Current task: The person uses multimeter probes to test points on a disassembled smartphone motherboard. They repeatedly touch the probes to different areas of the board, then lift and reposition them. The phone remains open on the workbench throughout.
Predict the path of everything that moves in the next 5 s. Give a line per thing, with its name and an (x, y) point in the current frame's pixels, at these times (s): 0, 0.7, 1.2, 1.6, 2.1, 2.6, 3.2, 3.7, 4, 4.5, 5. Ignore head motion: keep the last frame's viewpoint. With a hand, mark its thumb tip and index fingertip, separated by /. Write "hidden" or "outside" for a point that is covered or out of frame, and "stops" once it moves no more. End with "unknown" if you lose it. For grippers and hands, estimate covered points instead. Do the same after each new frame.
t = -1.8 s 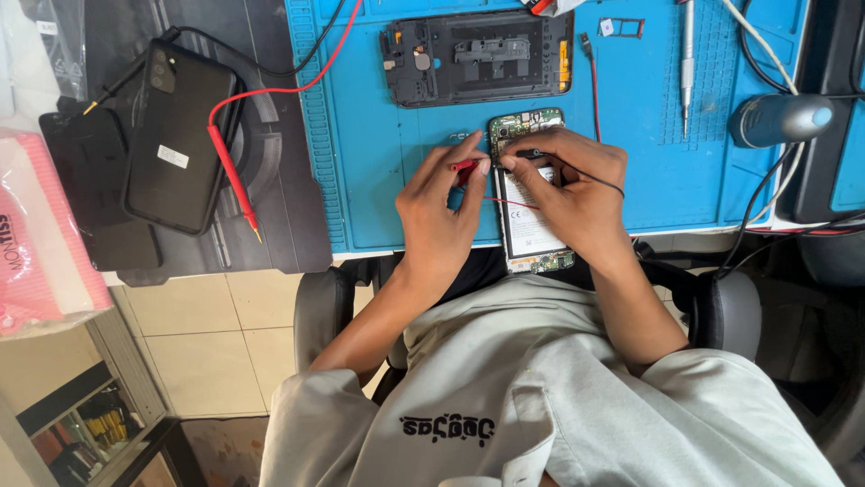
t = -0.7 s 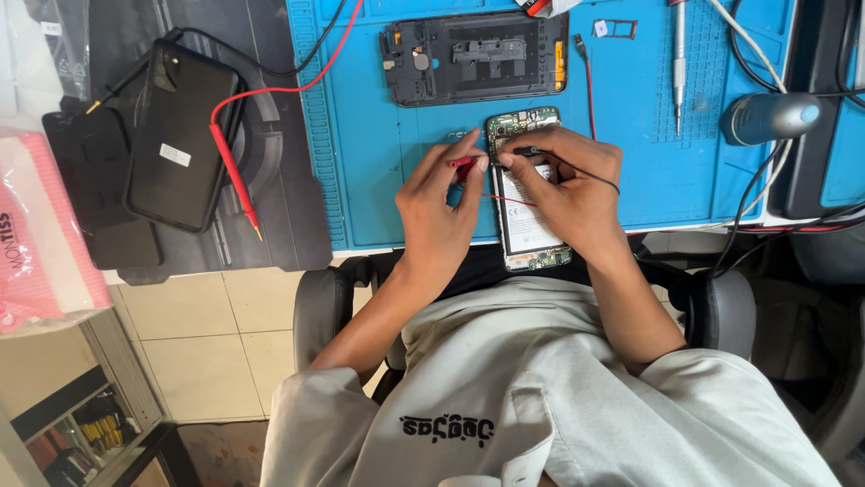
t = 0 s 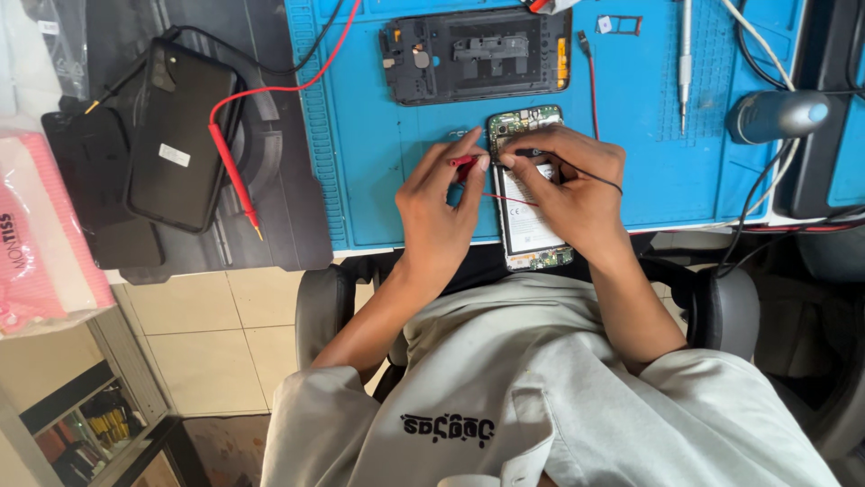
black clip lead with thin wire: (527, 153) (534, 159) (533, 157) (531, 157) (530, 158) (531, 159) (534, 174) stops
right hand: (510, 159)/(511, 146) (512, 164)/(513, 148) (512, 162)/(513, 147) (511, 163)/(512, 148) (510, 164)/(511, 148) (508, 165)/(512, 150) (508, 173)/(515, 161) stops

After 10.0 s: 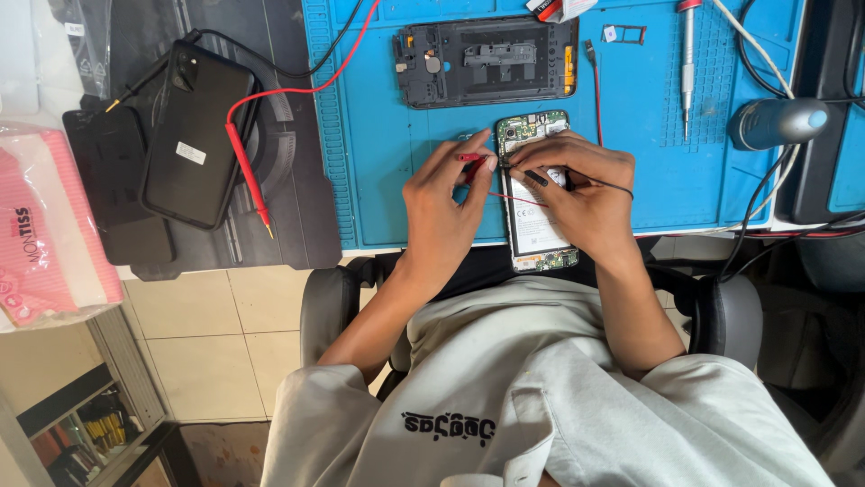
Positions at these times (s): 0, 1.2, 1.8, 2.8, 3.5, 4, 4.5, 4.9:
red clip lead with thin wire: (472, 158) (470, 160) (469, 154) (466, 137) (471, 131) (472, 131) (474, 132) (473, 139)
black clip lead with thin wire: (535, 177) (533, 177) (533, 173) (533, 154) (535, 148) (537, 149) (537, 151) (535, 156)
left hand: (491, 161)/(490, 130) (487, 162)/(488, 131) (487, 159)/(487, 125) (487, 146)/(490, 109) (492, 138)/(492, 102) (494, 136)/(495, 101) (492, 140)/(493, 103) (492, 143)/(492, 108)
right hand: (514, 174)/(519, 164) (512, 178)/(517, 169) (512, 173)/(516, 165) (516, 158)/(515, 148) (519, 152)/(518, 141) (521, 152)/(520, 141) (519, 155)/(521, 144) (518, 159)/(520, 148)

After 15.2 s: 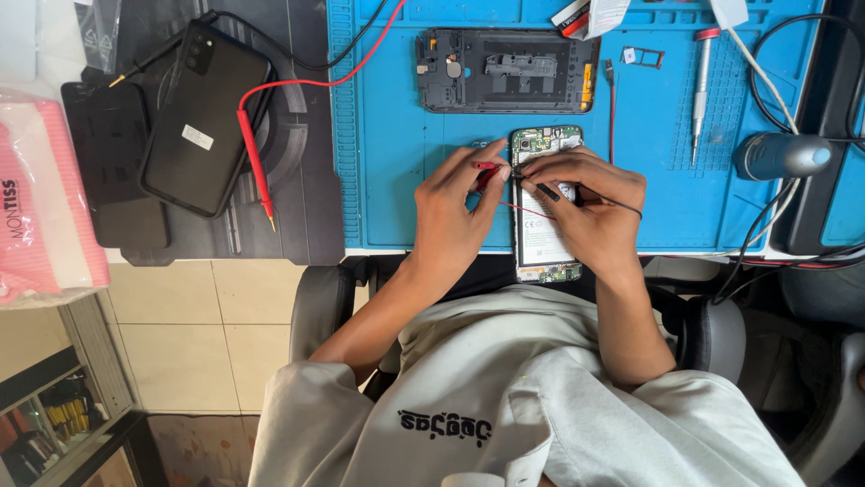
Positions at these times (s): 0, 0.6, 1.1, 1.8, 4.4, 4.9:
red clip lead with thin wire: (487, 166) (487, 166) (487, 166) (485, 167) (478, 240) (478, 240)
right hand: (526, 184)/(533, 176) (526, 186)/(532, 176) (527, 185)/(533, 175) (525, 186)/(531, 176) (542, 244)/(525, 187) (389, 44)/outside

